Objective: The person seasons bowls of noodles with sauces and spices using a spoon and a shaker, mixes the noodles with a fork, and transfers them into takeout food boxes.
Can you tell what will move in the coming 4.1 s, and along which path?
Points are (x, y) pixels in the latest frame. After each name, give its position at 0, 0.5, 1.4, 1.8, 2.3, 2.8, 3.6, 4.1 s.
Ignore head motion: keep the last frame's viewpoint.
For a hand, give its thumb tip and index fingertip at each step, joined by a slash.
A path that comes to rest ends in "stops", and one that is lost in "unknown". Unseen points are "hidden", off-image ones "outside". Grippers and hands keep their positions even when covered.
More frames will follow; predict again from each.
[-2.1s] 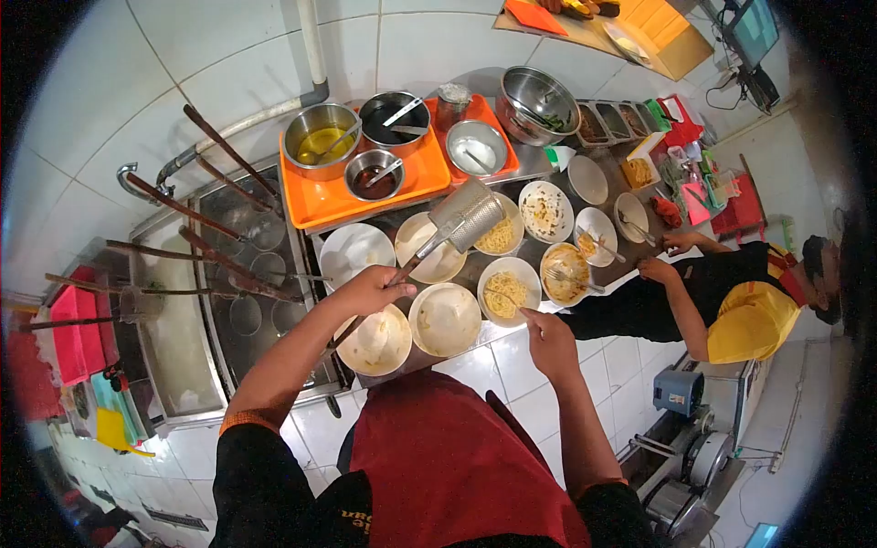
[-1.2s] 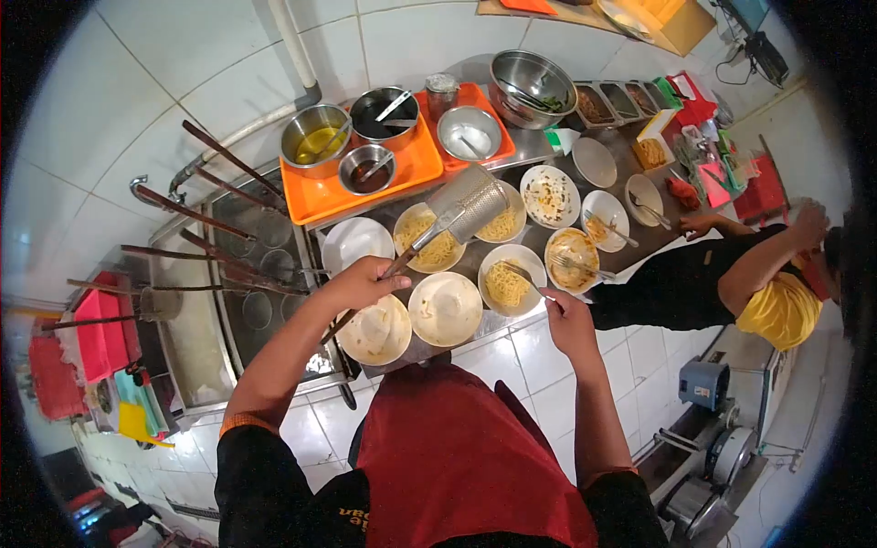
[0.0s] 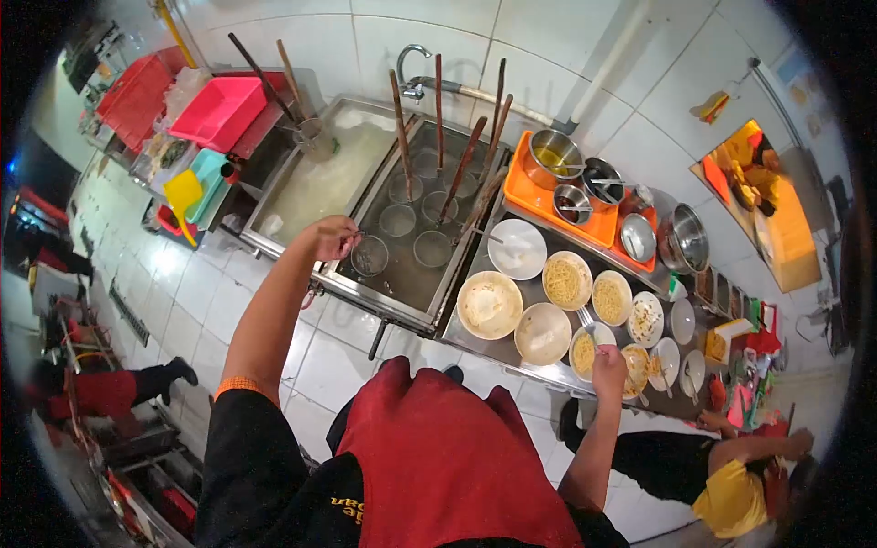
metal fork: (591, 330) (573, 355) (582, 287) (623, 287) (583, 288) (617, 294) (625, 309) (637, 309)
left hand: (356, 227)/(354, 232) (284, 213)/(285, 199) (524, 335)/(521, 332) (523, 331)/(521, 329) (493, 306)/(492, 304) (458, 299)/(459, 299) (541, 339)/(537, 342) (589, 376)/(586, 380)
right hand: (600, 349)/(600, 347) (580, 375)/(578, 377) (593, 292)/(587, 293) (633, 296)/(631, 296) (591, 296)/(587, 300) (631, 302)/(630, 303) (628, 318)/(624, 318) (642, 317)/(640, 320)

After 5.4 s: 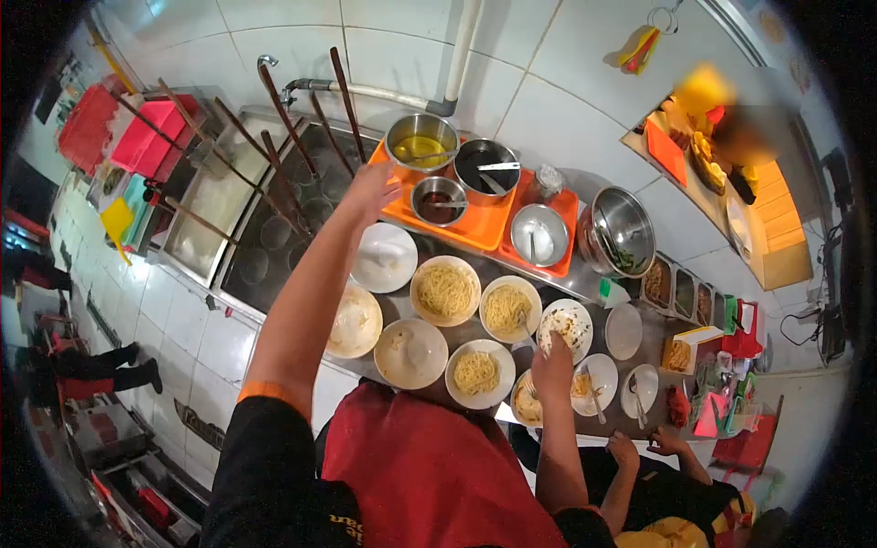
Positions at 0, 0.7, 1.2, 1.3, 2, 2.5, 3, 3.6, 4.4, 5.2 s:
steel pot of yellow oil: (421, 145) (424, 124) (429, 278) (428, 292) (398, 301) (391, 302) (475, 306) (451, 303) (444, 290) (409, 136)
metal oil ladle: (425, 156) (430, 137) (436, 285) (436, 296) (462, 295) (468, 293) (500, 314) (531, 317) (454, 305) (428, 145)
metal spice shaker: (544, 185) (544, 185) (544, 185) (544, 185) (544, 185) (544, 185) (544, 185) (544, 185) (544, 185) (602, 195)
left hand: (391, 156)/(387, 161) (393, 132)/(382, 133) (395, 293)/(388, 293) (397, 310)/(385, 312) (374, 317)/(365, 323) (368, 316)/(359, 322) (446, 309)/(434, 313) (422, 306)/(410, 308) (408, 296)/(395, 298) (385, 143)/(377, 147)
right hand: (540, 347)/(552, 332) (536, 336)/(544, 327) (464, 283)/(471, 278) (471, 290)/(476, 291) (508, 284)/(502, 296) (488, 313)/(490, 311) (521, 317)/(521, 321) (541, 338)/(543, 335) (490, 301)/(488, 314) (590, 183)/(613, 175)

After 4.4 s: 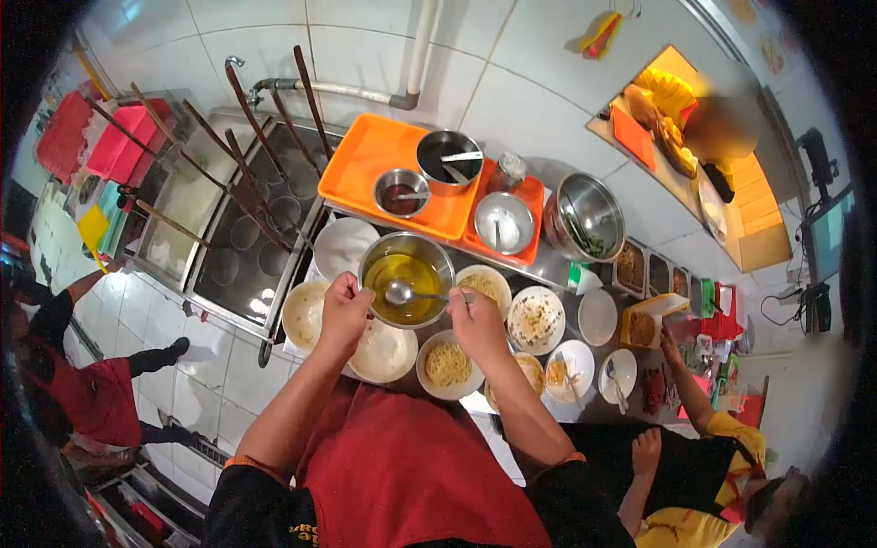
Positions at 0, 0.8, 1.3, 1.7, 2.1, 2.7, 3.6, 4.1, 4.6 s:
steel pot of yellow oil: (407, 279) (371, 130) (379, 142) stops
metal oil ladle: (418, 295) (393, 140) stops
metal spice shaker: (506, 173) (563, 177) (434, 289) (490, 298) (508, 305) (550, 239) (518, 169) stops
metal measuring spoon for dark sauce: (460, 158) (460, 158) (460, 158) (460, 158) (460, 158) (460, 158) (453, 156) (453, 168) (452, 238)
left hand: (372, 287)/(359, 290) (348, 138)/(340, 142) (342, 176)/(327, 163) (333, 367)/(349, 364) (320, 374)/(340, 378) (295, 370)/(310, 365) (256, 456)/(259, 454) (254, 422)/(252, 424) (259, 423)/(254, 430)
right hand: (453, 288)/(452, 302) (552, 167)/(576, 159) (424, 297)/(437, 272) (466, 315)/(490, 286) (498, 311)/(516, 289) (537, 235)/(563, 218) (461, 149)/(464, 150) (476, 162)/(476, 170) (481, 239)/(478, 244)

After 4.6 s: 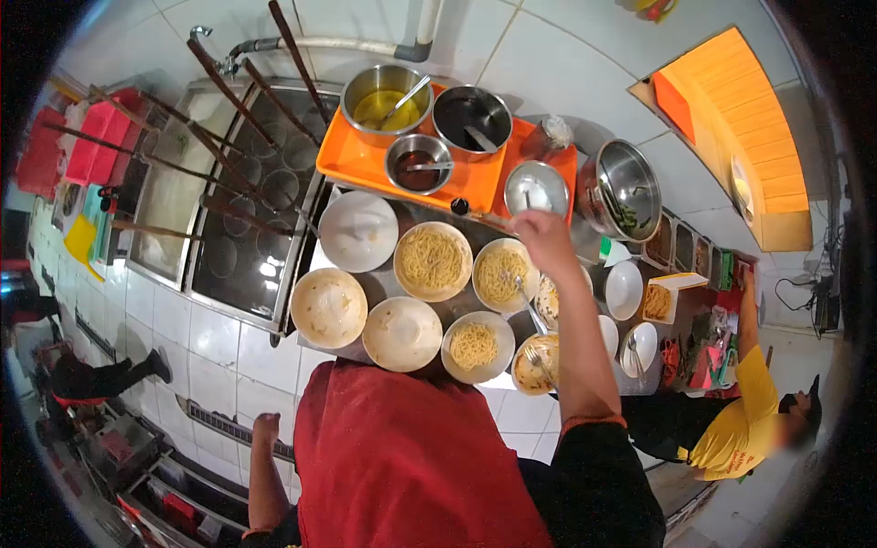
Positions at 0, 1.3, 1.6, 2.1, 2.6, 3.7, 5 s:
metal measuring spoon for dark sauce: (478, 215) (480, 132) (500, 136) (529, 268) (530, 250) (480, 136) (480, 136)
small metal spoon for white seasoning: (528, 200) (528, 200) (528, 200) (528, 200) (528, 200) (550, 210) (532, 283)
left hand: (279, 411)/(274, 418) (296, 422)/(298, 426) (278, 408)/(280, 414) (268, 387)/(267, 393) (272, 390)/(270, 395) (285, 402)/(286, 401) (304, 425)/(300, 426)
right hand: (514, 220)/(509, 224) (495, 129)/(492, 133) (535, 148)/(529, 149) (559, 286)/(555, 284) (561, 284)/(562, 270) (563, 211)/(562, 212) (551, 275)/(552, 277)

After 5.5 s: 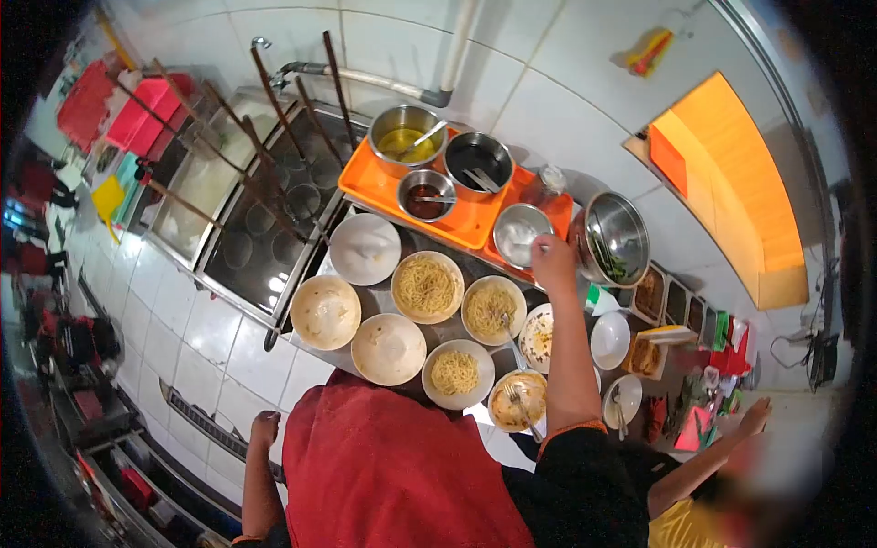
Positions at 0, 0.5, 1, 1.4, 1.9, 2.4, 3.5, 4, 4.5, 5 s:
small metal spoon for white seasoning: (528, 242) (511, 266) (537, 250) (532, 258) (531, 245) stops
metal spoon for red-brown sauce: (436, 200) (436, 200) (436, 200) (436, 200) (433, 198) (452, 203) (502, 326) (439, 215) (430, 206) (430, 206)
left hand: (276, 411)/(276, 414) (282, 446)/(280, 445) (271, 421)/(271, 426) (274, 432)/(272, 435) (277, 426)/(276, 430) (290, 453)/(289, 455) (286, 429)/(286, 435) (279, 401)/(281, 409) (398, 403)/(405, 393) (441, 385)/(448, 368)
right hand: (538, 241)/(537, 244) (511, 262)/(509, 265) (545, 250)/(543, 252) (534, 263)/(536, 262) (448, 194)/(458, 202) (476, 204)/(477, 212) (518, 330)/(520, 332) (458, 220)/(463, 222) (489, 370)/(493, 362) (507, 371)/(509, 357)

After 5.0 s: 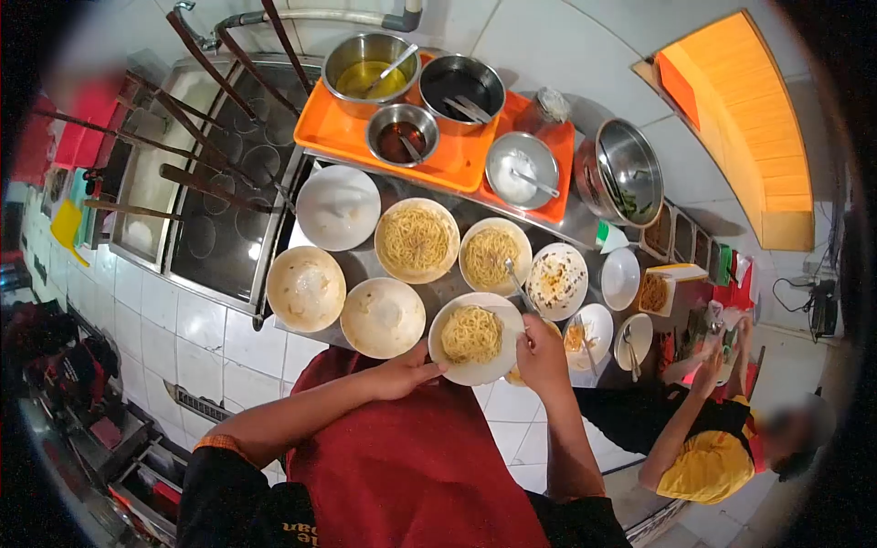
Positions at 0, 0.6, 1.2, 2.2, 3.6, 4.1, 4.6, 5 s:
metal spice shaker: (545, 111) (545, 111) (545, 111) (545, 111) (545, 111) (545, 111) (547, 111) (544, 161)
white bowl of noodles: (476, 338) (324, 196) (305, 138) (308, 123) (433, 84) (358, 111) (356, 247) (389, 216)
left hand: (449, 360)/(453, 335) (272, 211)/(285, 205) (262, 152)/(273, 149) (252, 127)/(274, 125) (389, 79)/(403, 76) (300, 108)/(325, 106) (287, 241)/(311, 232) (335, 218)/(344, 196)
right hand: (520, 331)/(520, 315) (392, 57)/(394, 51) (406, 60)/(418, 68) (406, 65)/(413, 76) (499, 130)/(509, 125) (495, 97)/(501, 104) (534, 110)/(569, 106) (541, 184)/(558, 122)

